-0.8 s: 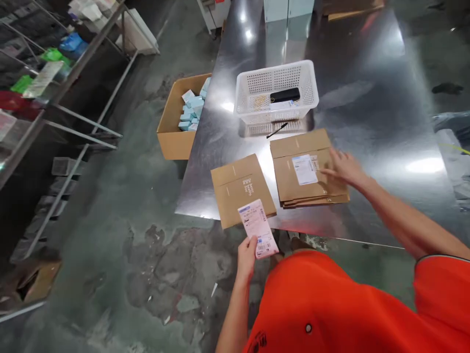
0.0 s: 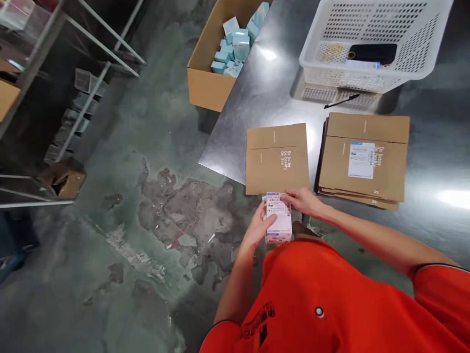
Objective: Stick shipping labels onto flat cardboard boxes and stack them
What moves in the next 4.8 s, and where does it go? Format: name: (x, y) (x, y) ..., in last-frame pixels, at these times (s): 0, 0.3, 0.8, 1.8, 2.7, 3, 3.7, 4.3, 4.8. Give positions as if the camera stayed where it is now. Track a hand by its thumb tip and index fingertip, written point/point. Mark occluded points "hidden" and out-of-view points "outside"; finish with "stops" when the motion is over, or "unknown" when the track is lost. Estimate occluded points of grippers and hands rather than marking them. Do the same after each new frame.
strip of shipping labels: (278, 218) (273, 206) (260, 216) (263, 186) (287, 205) (297, 214) (259, 216) (255, 186) (282, 193)
flat cardboard box: (277, 159) (277, 159) (278, 161) (277, 157) (358, 153) (362, 153) (362, 153) (362, 153) hidden
flat cardboard box: hidden hidden hidden hidden (285, 162) (285, 162) (279, 161) (269, 158) (355, 150)
white shipping label: hidden hidden (277, 166) (279, 162) (353, 154) (358, 155) (358, 155) (358, 155) hidden
white shipping label: hidden hidden hidden hidden hidden hidden (275, 168) (268, 164) (351, 152)
left hand: (279, 214)/(272, 199) (272, 198)/(268, 203) (264, 219)/(263, 218) (265, 194)/(265, 192) (294, 215)/(289, 213) (299, 223)/(293, 209) (261, 219)/(259, 221) (251, 194)/(252, 197) (289, 203)/(286, 204)
right hand: (280, 196)/(289, 205) (277, 202)/(275, 201) (277, 160)/(278, 145) (306, 162)/(312, 151) (395, 164)/(407, 149) (294, 193)/(293, 194) (277, 160)/(278, 143) (291, 164)/(298, 160) (385, 160)/(399, 145)

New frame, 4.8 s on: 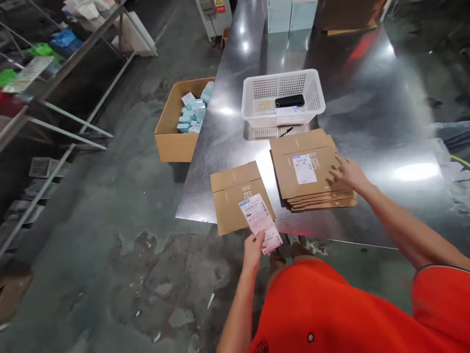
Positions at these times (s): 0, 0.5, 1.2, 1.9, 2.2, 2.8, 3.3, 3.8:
strip of shipping labels: (260, 222) (254, 234) (218, 241) (223, 225) (264, 225) (251, 239) (246, 251) (221, 233)
flat cardboard box: (240, 196) (240, 196) (239, 196) (243, 191) (267, 181) (307, 164) stops
white shipping label: hidden hidden (244, 201) (244, 194) (266, 185) (306, 167) stops
left hand: (267, 230)/(267, 231) (249, 227)/(247, 230) (219, 246)/(223, 245) (226, 234)/(229, 233) (263, 233)/(266, 233) (246, 232)/(244, 236) (235, 250)/(240, 252) (220, 227)/(225, 228)
right hand: (326, 169)/(330, 156) (253, 225)/(255, 227) (234, 202)/(232, 190) (266, 196)/(269, 183) unknown

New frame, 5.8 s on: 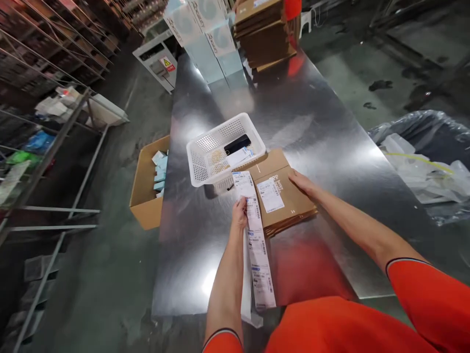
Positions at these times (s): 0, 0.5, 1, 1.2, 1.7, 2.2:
strip of shipping labels: hidden (268, 252) (264, 325) (287, 349) (320, 318) (315, 306)

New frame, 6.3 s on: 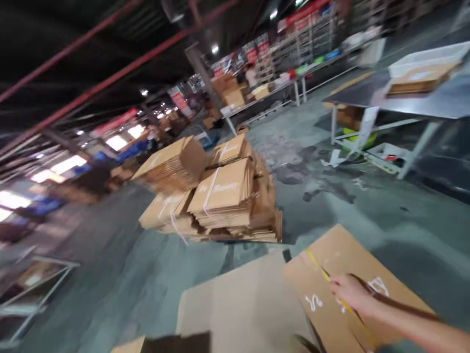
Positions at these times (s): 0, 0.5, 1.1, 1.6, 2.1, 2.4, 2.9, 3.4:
bundle of flat cardboard boxes: hidden hidden (396, 72) (363, 63) (349, 75) (356, 72) (354, 69) (362, 74)
bundle of flat cardboard boxes: hidden hidden (327, 94) (334, 73) (333, 69) (334, 69) (337, 70) (354, 57)
yellow plastic strap: hidden hidden (399, 73) (368, 63) (355, 74) (363, 69) (360, 69) (374, 73)

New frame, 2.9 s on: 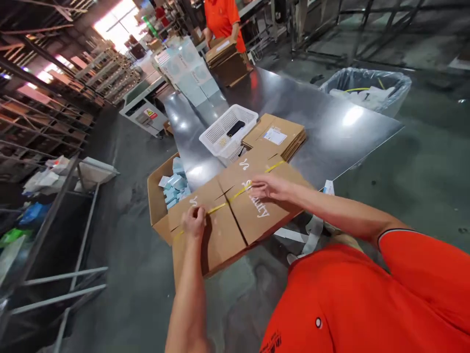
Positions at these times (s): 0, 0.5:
bundle of flat cardboard boxes: (263, 193) (270, 180)
bundle of flat cardboard boxes: (206, 230) (242, 186)
yellow plastic strap: (255, 180) (281, 164)
left hand: (203, 205)/(202, 207) (284, 168)/(274, 158)
right hand: (254, 177)/(256, 176) (293, 175)/(286, 172)

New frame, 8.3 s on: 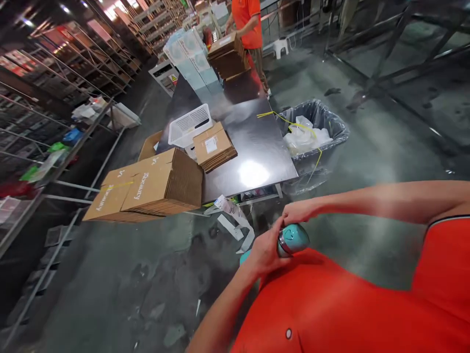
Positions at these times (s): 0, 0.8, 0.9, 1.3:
teal water bottle: (273, 247) (259, 234) (256, 228) (255, 244)
teal bottle lid: (295, 236) (283, 214) (279, 214) (269, 211)
left hand: (290, 258)/(281, 217) (267, 230)/(249, 209) (265, 228)/(253, 210) (268, 230)/(264, 212)
right hand: (278, 223)/(285, 223) (288, 214)/(294, 215) (285, 215)/(290, 217) (276, 217)/(279, 220)

